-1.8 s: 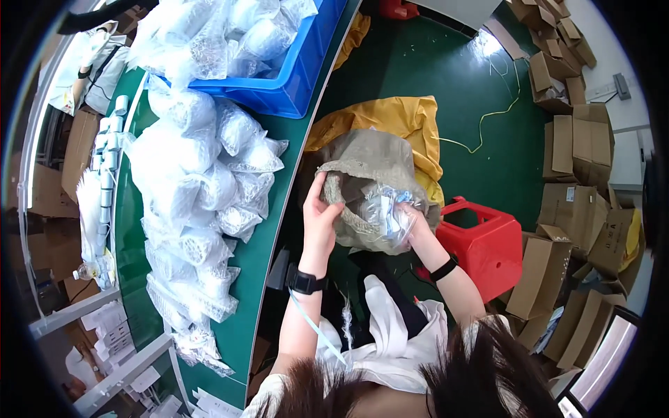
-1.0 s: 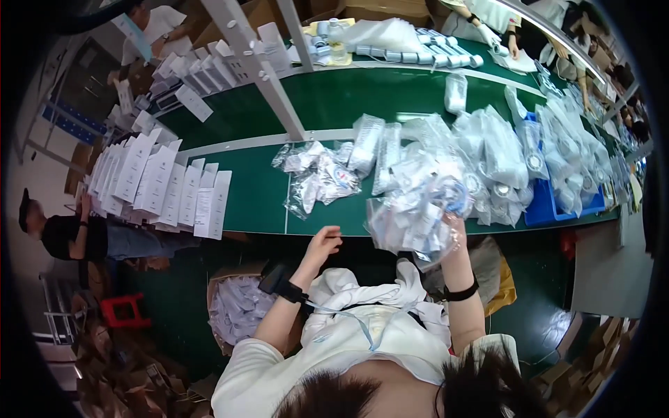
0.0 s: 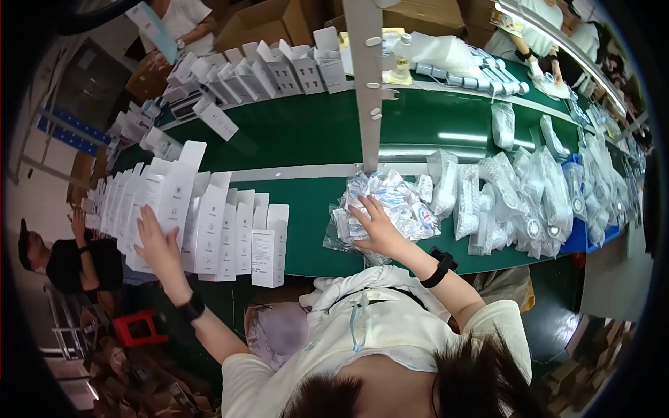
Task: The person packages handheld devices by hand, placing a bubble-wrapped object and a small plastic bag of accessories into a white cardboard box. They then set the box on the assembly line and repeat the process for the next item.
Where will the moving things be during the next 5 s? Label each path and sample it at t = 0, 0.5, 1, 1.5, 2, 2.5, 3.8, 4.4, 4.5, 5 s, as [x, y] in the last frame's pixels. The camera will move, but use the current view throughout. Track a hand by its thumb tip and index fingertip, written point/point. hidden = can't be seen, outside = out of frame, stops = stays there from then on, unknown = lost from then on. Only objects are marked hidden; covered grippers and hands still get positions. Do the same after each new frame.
white cardboard box: [170, 204] [361, 234] [344, 196] [331, 168] [324, 163] [321, 163] [295, 163] [308, 100] [281, 106] [281, 106]
white cardboard box: [207, 230] [207, 230] [207, 230] [207, 230] [207, 230] [207, 230] [207, 230] [238, 193] [284, 175] [325, 225]
bubble-wrapped device: [443, 183] [443, 183] [445, 188] [385, 153] [348, 144] [330, 151] [294, 163] [310, 106] [297, 95] [297, 95]
bubble-wrapped device: [503, 124] [503, 124] [503, 124] [503, 124] [503, 124] [503, 124] [503, 124] [503, 124] [503, 124] [448, 129]
left hand: [175, 231]/[149, 206] [354, 258]/[336, 203] [353, 220]/[330, 181] [341, 196]/[317, 171] [341, 206]/[314, 185] [337, 199]/[308, 179] [287, 185]/[271, 172] [246, 229]/[215, 194] [298, 208]/[258, 173] [323, 214]/[307, 196]
right hand: [356, 250]/[349, 205] [387, 234]/[371, 207] [443, 178]/[454, 161] [409, 154]/[437, 140] [356, 156]/[386, 144] [353, 179]/[353, 162] [319, 192]/[323, 163] [322, 127]/[338, 110] [335, 151]/[339, 142] [440, 126]/[455, 109]

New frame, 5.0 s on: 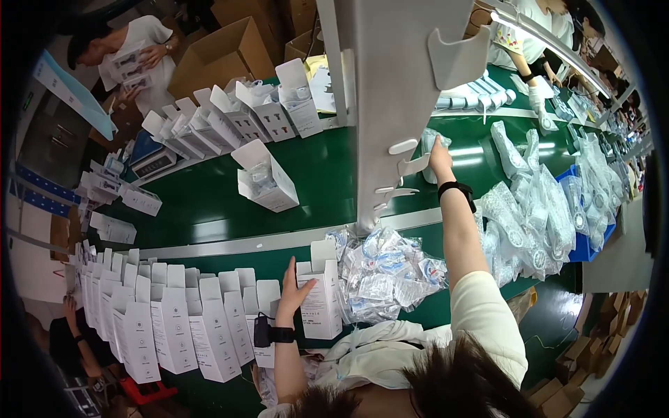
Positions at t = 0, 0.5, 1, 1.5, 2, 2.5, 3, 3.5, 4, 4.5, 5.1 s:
white cardboard box: [319, 293] [334, 280] [317, 269] [289, 275] [275, 266] [272, 268] [273, 258] [270, 173] [250, 188] stops
white cardboard box: [174, 326] [174, 326] [174, 326] [174, 326] [174, 326] [174, 326] [174, 326] [174, 326] [173, 309] [272, 291] [356, 272]
bubble-wrapped device: [433, 153] [407, 247] [332, 290] [296, 287] hidden hidden hidden [261, 177] hidden hidden hidden
bubble-wrapped device: hidden [498, 178] [498, 178] [498, 178] [498, 178] [498, 178] [498, 178] [498, 178] [498, 178] [498, 178] [451, 152]
small plastic accessory bag: hidden hidden hidden [335, 237] [293, 283] [282, 276] [284, 261] hidden hidden hidden hidden
left hand: [314, 281]/[292, 261] [343, 295]/[318, 264] [341, 291]/[302, 287] [300, 289]/[272, 280] [273, 277]/[266, 275] [268, 275]/[264, 278] [269, 268]/[266, 271] [260, 168]/[254, 170] [173, 316]/[143, 307] [275, 330]/[252, 312] [362, 303]/[333, 254]
right hand: [426, 153]/[440, 132] [422, 234]/[424, 197] [340, 277]/[331, 256] [332, 235]/[328, 233] [305, 292]/[300, 289] [291, 306]/[294, 299] [295, 298]/[287, 281] [371, 263]/[366, 259] [357, 279]/[352, 276] [336, 311]/[329, 277] [439, 146]/[446, 130]

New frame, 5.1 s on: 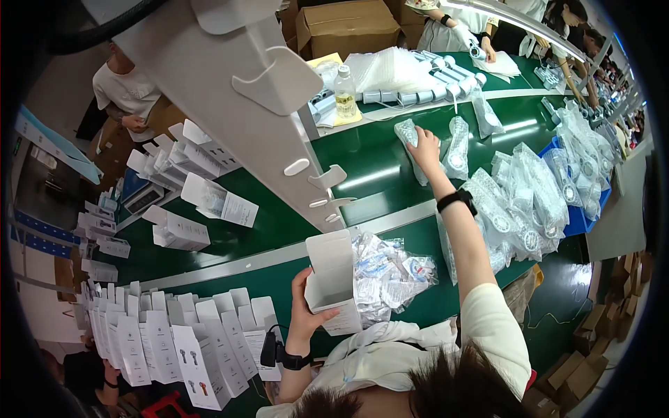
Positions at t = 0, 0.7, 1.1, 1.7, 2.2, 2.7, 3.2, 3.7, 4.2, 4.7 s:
white cardboard box: [332, 284] [338, 289] [313, 296] [280, 268] [281, 267] [279, 265] [282, 266] [272, 269] [272, 265] [249, 203]
white cardboard box: [197, 366] [197, 366] [197, 366] [197, 366] [197, 366] [197, 366] [197, 366] [197, 366] [186, 358] [263, 276]
bubble-wrapped device: [414, 149] [370, 260] [317, 314] [267, 292] [265, 291] [267, 288] [269, 285] [268, 280] [268, 275] [245, 209]
small plastic accessory bag: hidden hidden hidden [363, 246] [343, 267] [285, 271] [279, 276] [274, 280] hidden hidden
left hand: [340, 315]/[306, 270] [361, 294]/[325, 274] [331, 296]/[293, 295] [292, 283]/[269, 273] [278, 278]/[270, 278] [280, 279]/[271, 280] [277, 277]/[271, 277] [266, 281]/[259, 276] [205, 359]/[163, 342] [285, 312]/[235, 289]
right hand: [406, 146]/[411, 128] [388, 235]/[413, 199] [348, 280]/[333, 261] [369, 239]/[369, 230] [353, 244]/[353, 231] [303, 280]/[291, 281] [305, 270]/[295, 263] [296, 287]/[281, 285] [290, 285]/[277, 233] [273, 234]/[278, 195]

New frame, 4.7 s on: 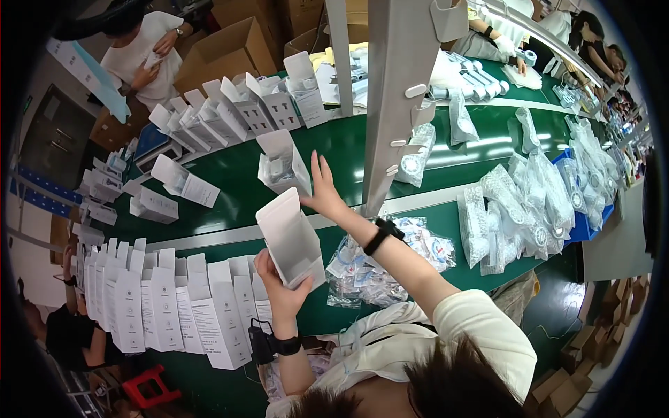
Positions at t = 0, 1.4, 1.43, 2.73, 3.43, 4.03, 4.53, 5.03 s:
white cardboard box: [282, 165] [198, 190] stops
white cardboard box: [291, 240] [306, 238] [302, 240] [279, 230] [261, 247] [275, 171] [229, 177] [229, 177]
white cardboard box: [221, 324] [221, 324] [221, 324] [221, 324] [221, 324] [224, 280] [308, 228] [315, 246]
bubble-wrapped device: [280, 169] [241, 189] [241, 189] [241, 189] hidden hidden hidden hidden
bubble-wrapped device: [416, 155] [339, 235] [329, 235] [280, 231] [260, 256] [277, 174] [258, 153] [258, 153]
bubble-wrapped device: [461, 118] [461, 118] [461, 118] hidden hidden hidden hidden [369, 141]
left hand: [311, 279]/[260, 250] [338, 265]/[297, 255] [337, 264]/[296, 256] [283, 235]/[276, 235] [264, 249]/[249, 242] [260, 308]/[215, 291] [324, 254]/[286, 233] [318, 238]/[290, 217]
right hand: [302, 200]/[315, 160] [348, 223]/[366, 191] [345, 224]/[357, 193] [309, 246]/[298, 245] [297, 244]/[288, 226] [286, 195]/[301, 153] [368, 229]/[358, 227] [388, 166]/[374, 150]

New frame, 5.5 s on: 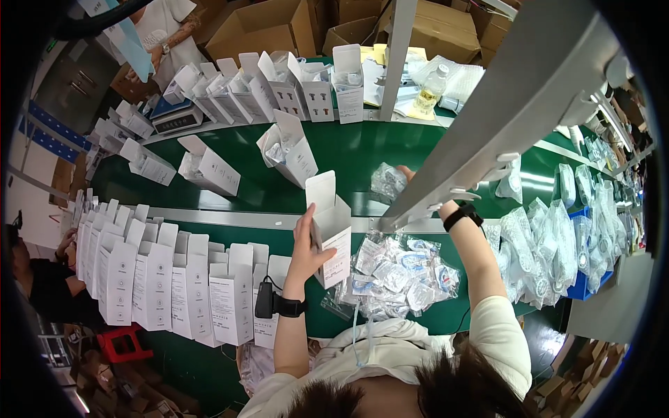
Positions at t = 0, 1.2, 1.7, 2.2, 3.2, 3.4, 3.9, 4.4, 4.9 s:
white cardboard box: [329, 230] [305, 250] [294, 255] [286, 258] [332, 170] [254, 201] stops
white cardboard box: [231, 303] [231, 303] [231, 303] [231, 303] [296, 262] [310, 265] [316, 266] [348, 261] [324, 252]
bubble-wrapped device: [389, 182] [310, 258] [295, 260] [309, 227] [332, 173] [303, 174] [303, 174] [303, 174] hidden
bubble-wrapped device: hidden [477, 175] [477, 175] [477, 175] [477, 175] [477, 175] [453, 202] [424, 233] [334, 256]
small plastic accessory bag: hidden [405, 244] [340, 242] [302, 251] hidden hidden hidden hidden hidden
left hand: [329, 253]/[308, 216] [315, 262]/[285, 248] [292, 253]/[287, 246] [286, 249]/[282, 244] [301, 271]/[269, 251] [313, 260]/[290, 242] [313, 264]/[287, 238] [355, 285]/[337, 259] [336, 272]/[305, 263]
right hand: [395, 193]/[392, 168] [413, 239]/[414, 230] [365, 249]/[364, 235] [321, 256]/[309, 252] [326, 204]/[347, 168] [393, 234]/[392, 232] [428, 163]/[436, 154] [436, 228]/[445, 200] [385, 256]/[391, 234]

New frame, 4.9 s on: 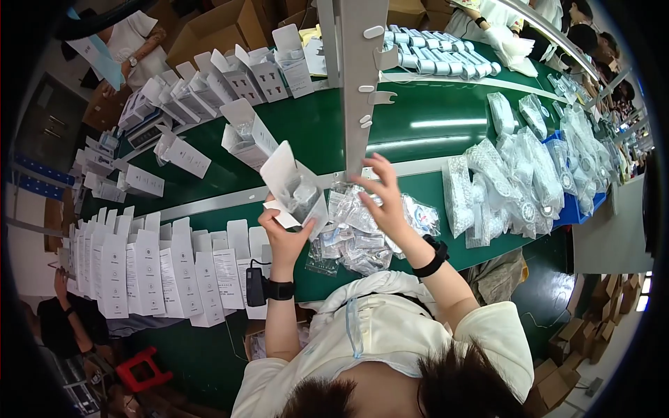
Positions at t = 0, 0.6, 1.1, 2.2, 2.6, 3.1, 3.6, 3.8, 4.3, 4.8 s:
white cardboard box: [293, 190] [281, 198] [274, 194] [277, 119] stops
white cardboard box: [227, 274] [227, 274] [227, 274] [268, 233] [356, 222] [328, 189] [323, 211] [302, 185] [290, 198] [279, 189]
bubble-wrapped device: [303, 194] [285, 198] hidden [279, 118] [279, 118] hidden hidden hidden hidden hidden
bubble-wrapped device: [458, 195] [458, 195] [458, 195] [458, 195] [458, 195] [448, 200] [331, 167] [312, 192] [290, 197] hidden
small plastic accessory bag: hidden [371, 186] [286, 206] hidden hidden hidden hidden hidden hidden hidden
small plastic accessory bag: hidden hidden hidden hidden hidden hidden hidden hidden [368, 191] [290, 213]
left hand: [314, 219]/[280, 210] [284, 209]/[277, 206] [273, 204]/[269, 202] [284, 242]/[260, 233] [355, 248]/[321, 194] [343, 220]/[317, 194] [350, 216]/[315, 199] [326, 211]/[288, 200] [294, 213]/[282, 202] [274, 203]/[271, 199]
right hand: [357, 193]/[359, 170] [379, 187]/[377, 171] [300, 207]/[293, 201] [286, 174]/[304, 142] [382, 202]/[377, 191] [440, 190]/[447, 172] [338, 182]/[343, 160] [364, 181]/[365, 164] [376, 190]/[373, 175] [300, 206]/[287, 195]

